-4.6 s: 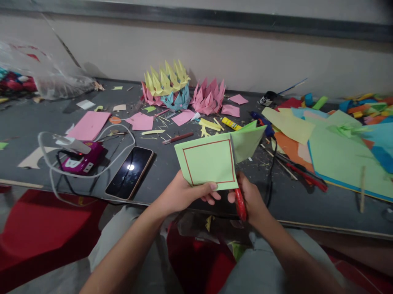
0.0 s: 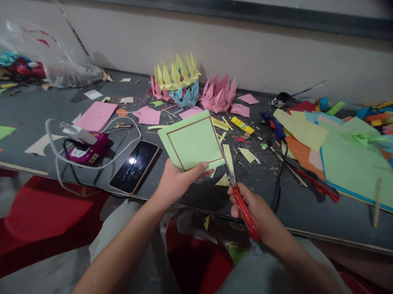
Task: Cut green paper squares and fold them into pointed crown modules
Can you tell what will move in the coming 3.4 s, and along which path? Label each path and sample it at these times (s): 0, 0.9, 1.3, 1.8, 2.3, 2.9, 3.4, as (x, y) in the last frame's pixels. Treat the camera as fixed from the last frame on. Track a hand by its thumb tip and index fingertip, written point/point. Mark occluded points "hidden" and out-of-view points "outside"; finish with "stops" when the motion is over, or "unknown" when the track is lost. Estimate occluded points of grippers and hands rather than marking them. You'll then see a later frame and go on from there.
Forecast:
green paper with red square outline: (193, 143) (193, 143) (194, 145) (198, 148) (200, 150) (207, 156) (210, 159)
left hand: (208, 163)/(208, 163) (209, 167)/(208, 164) (210, 170)/(208, 165) (212, 173)/(212, 173) (215, 175)/(214, 174) (218, 181)/(219, 179) (223, 186)/(223, 183)
right hand: (232, 204)/(227, 198) (228, 200)/(225, 196) (227, 201)/(225, 197) (227, 199)/(226, 195) (228, 198)/(226, 195) (229, 199)/(225, 191) (231, 198)/(226, 190)

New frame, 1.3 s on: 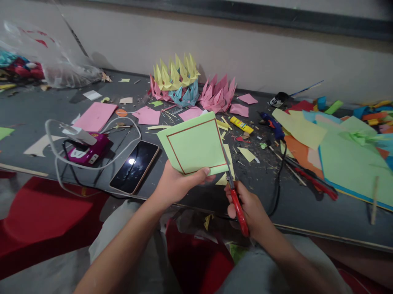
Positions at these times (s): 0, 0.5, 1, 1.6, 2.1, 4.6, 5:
green paper with red square outline: (194, 145) (198, 148) (200, 150) (207, 156) (210, 159) (197, 147) (198, 147)
red and yellow handled scissors: (232, 186) (234, 187) (234, 187) (238, 191) (240, 192) hidden (237, 189)
left hand: (210, 170)/(208, 165) (212, 173)/(212, 173) (215, 174)/(214, 173) (219, 181)/(219, 178) (223, 185)/(223, 183) (211, 167)/(210, 167) (213, 169)/(212, 169)

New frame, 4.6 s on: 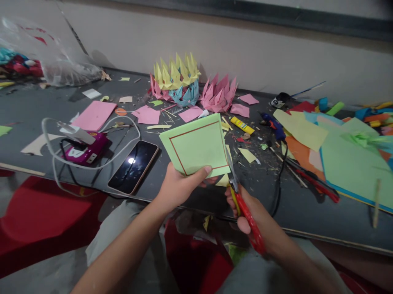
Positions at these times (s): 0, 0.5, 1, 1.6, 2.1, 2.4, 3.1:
green paper with red square outline: (196, 147) (198, 148) (200, 151) (211, 160) (215, 164) (218, 167) (209, 157)
red and yellow handled scissors: hidden (237, 191) (236, 190) (241, 195) (245, 197) (247, 200) (244, 190)
left hand: (211, 168)/(210, 168) (213, 170)/(212, 170) (215, 173)/(216, 176) (223, 180)/(224, 183) (227, 186)/(228, 186) (230, 188)/(230, 189) (221, 173)/(223, 178)

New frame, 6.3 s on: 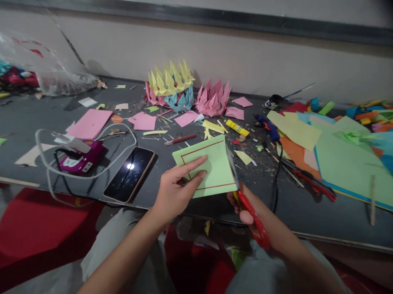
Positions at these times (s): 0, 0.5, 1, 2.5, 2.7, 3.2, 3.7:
green paper with red square outline: (208, 167) (207, 167) (209, 168) (209, 169) (209, 169) (214, 183) (212, 183)
red and yellow handled scissors: hidden hidden hidden (245, 188) (257, 183) (267, 182) (262, 179)
left hand: (202, 174)/(205, 159) (202, 173)/(205, 159) (203, 176)/(207, 161) (204, 176)/(206, 159) (205, 176)/(207, 160) (213, 187)/(222, 176) (205, 175)/(208, 173)

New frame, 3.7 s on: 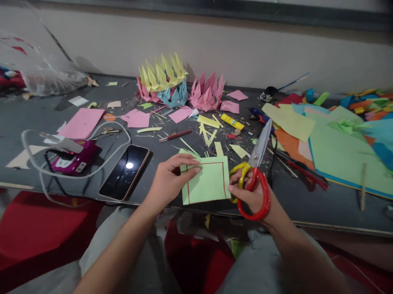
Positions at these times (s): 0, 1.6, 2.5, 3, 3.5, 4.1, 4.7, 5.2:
green paper with red square outline: (206, 178) (184, 147) (196, 147) (195, 147) (194, 146) (197, 147) (199, 150) (203, 155)
red and yellow handled scissors: (255, 171) hidden hidden (237, 183) stops
left hand: (198, 170)/(201, 168) (191, 164)/(187, 147) (201, 166)/(199, 147) (200, 166)/(198, 147) (200, 166)/(197, 146) (203, 169)/(201, 148) (204, 171)/(202, 150) (207, 175)/(206, 154)

